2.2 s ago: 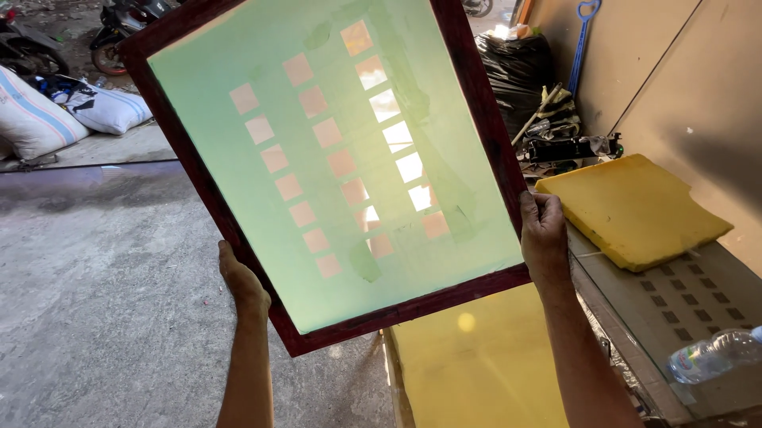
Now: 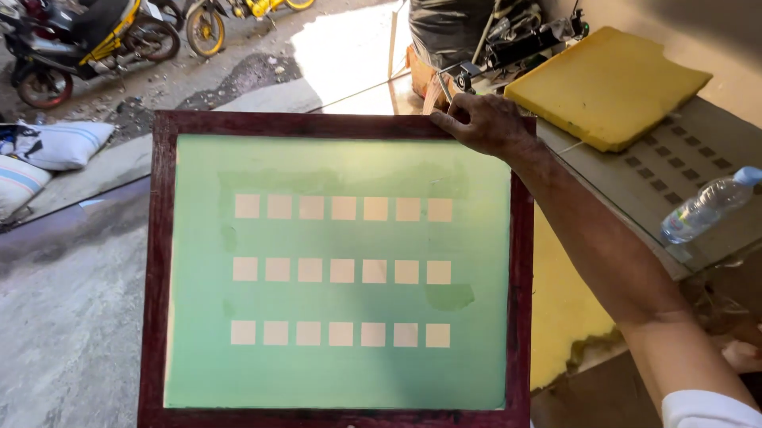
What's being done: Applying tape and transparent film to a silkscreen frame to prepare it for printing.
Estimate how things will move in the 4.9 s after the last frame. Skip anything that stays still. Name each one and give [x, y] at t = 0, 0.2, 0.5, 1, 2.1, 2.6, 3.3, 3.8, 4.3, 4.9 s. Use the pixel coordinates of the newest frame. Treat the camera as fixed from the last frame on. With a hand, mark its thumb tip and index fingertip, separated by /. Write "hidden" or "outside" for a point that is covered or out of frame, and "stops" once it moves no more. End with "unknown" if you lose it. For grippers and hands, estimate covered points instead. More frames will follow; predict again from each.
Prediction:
right hand: [433, 120]/[454, 122] [424, 123]/[444, 124] [404, 135]/[424, 134] [412, 142]/[408, 132] [406, 193]/[408, 186] [408, 190]/[407, 183] [404, 197]/[410, 184] stops

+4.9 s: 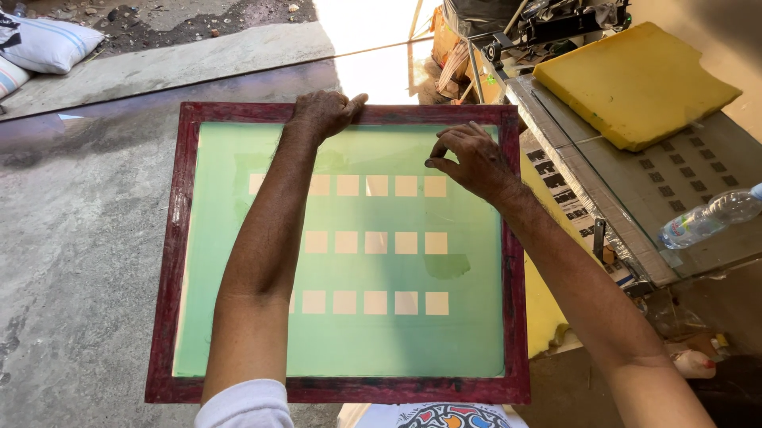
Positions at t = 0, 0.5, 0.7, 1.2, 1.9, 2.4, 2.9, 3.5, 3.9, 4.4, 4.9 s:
green silkscreen with red wooden frame: [345, 243] [345, 243] [346, 243] [346, 244] [345, 243] [346, 243] [344, 245] [342, 262] [341, 262] [327, 252] [330, 256]
left hand: [365, 98]/[344, 122] [364, 97]/[342, 122] [365, 97]/[343, 123] [365, 100]/[342, 120] [363, 101]/[344, 119] [364, 102]/[344, 122] [356, 107]/[335, 119] [346, 137]/[328, 150] [349, 126]/[324, 141] [354, 118]/[323, 126] [366, 133]/[339, 140]
right hand: [429, 165]/[439, 156] [429, 166]/[439, 157] [429, 166]/[440, 158] [429, 167]/[439, 158] [427, 172]/[444, 109] [427, 218]/[439, 150] [453, 200]/[462, 166] [467, 214]/[472, 193] [490, 210]/[474, 213] [477, 218]/[457, 221] [482, 234]/[464, 240]

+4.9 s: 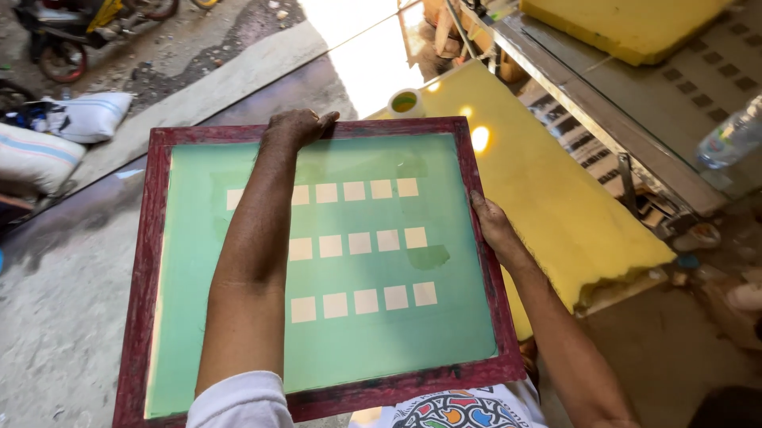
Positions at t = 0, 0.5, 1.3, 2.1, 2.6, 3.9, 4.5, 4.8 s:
green silkscreen with red wooden frame: [330, 246] [345, 260] [348, 265] [347, 267] [346, 268] [349, 268] stops
left hand: [336, 114]/[314, 127] [351, 143]/[336, 162] [354, 153]/[341, 174] [354, 158]/[342, 176] [352, 156]/[339, 169] [355, 140]/[342, 164] stops
right hand: [477, 193]/[462, 202] [482, 208]/[470, 215] [480, 212]/[469, 223] [478, 215]/[471, 227] [469, 215]/[477, 199] [429, 192]/[421, 176] [412, 188]/[413, 181] [415, 189]/[416, 181]

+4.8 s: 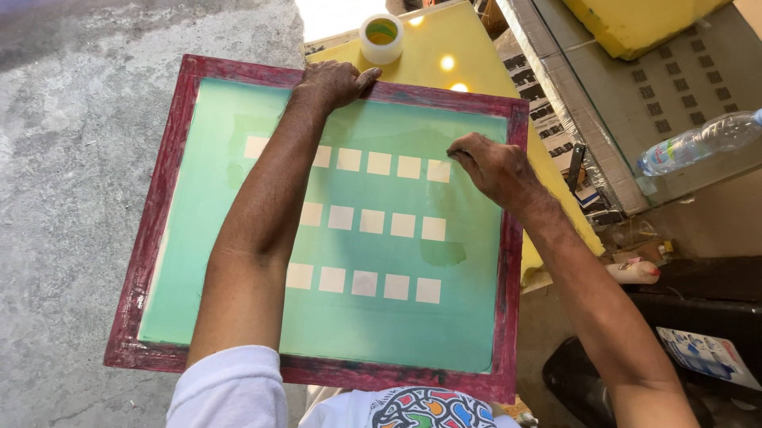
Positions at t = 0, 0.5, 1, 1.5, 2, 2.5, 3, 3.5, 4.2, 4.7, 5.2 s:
green silkscreen with red wooden frame: [341, 218] [353, 215] [380, 219] [420, 226] [465, 240] [457, 198] [437, 172] [448, 185] stops
piece of clear tape: [441, 168] [462, 177] [564, 174] [604, 119] [618, 130] [644, 134] [612, 184] [642, 185] [562, 241] [545, 248] [539, 239]
left hand: [378, 72]/[354, 100] [403, 71]/[377, 97] [449, 91]/[418, 112] [501, 122]/[466, 136] [435, 171]/[421, 149] [311, 247]/[318, 254] [309, 168]/[324, 175] [330, 176]/[314, 182] [581, 253]/[547, 225] [546, 255]/[537, 242] [543, 251]/[514, 235]
right hand: [452, 156]/[458, 147] [478, 171]/[487, 164] [575, 168]/[576, 163] [613, 136]/[636, 109] [611, 148]/[645, 116] [636, 148]/[664, 118] [606, 196]/[633, 174] [617, 207]/[623, 188] [583, 269]/[559, 226] [573, 255]/[557, 235] [549, 229]/[554, 219]

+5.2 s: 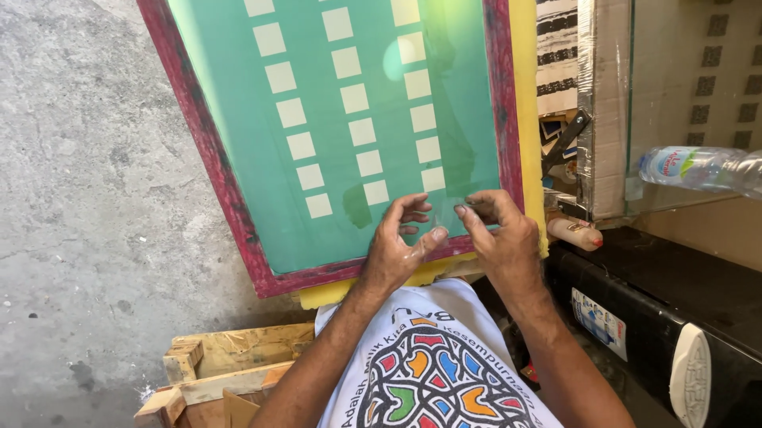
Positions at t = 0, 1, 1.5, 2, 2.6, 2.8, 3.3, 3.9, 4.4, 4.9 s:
piece of clear tape: [445, 218] [440, 185] stops
left hand: [442, 235]/[425, 198] [419, 185]/[410, 190] stops
right hand: [461, 211]/[474, 199] [462, 173]/[470, 173] stops

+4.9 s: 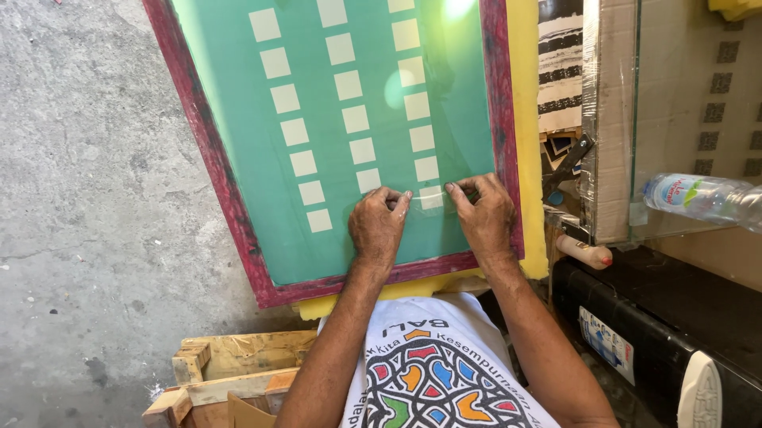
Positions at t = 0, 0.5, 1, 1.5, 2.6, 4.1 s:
green silkscreen with red wooden frame: [355, 119] [355, 119] [355, 119] [355, 119] [355, 119] [390, 107]
piece of clear tape: [430, 201] [428, 200] [423, 198] [423, 198] [425, 206] [460, 188]
left hand: [409, 196]/[399, 204] [408, 196]/[396, 204] [405, 195]/[394, 202] [405, 195]/[392, 202] [415, 199]/[391, 203] [215, 147]/[253, 164]
right hand: [449, 189]/[459, 191] [446, 191]/[458, 193] [444, 189]/[456, 191] [442, 189]/[454, 191] [446, 198]/[473, 188] [563, 148]/[558, 156]

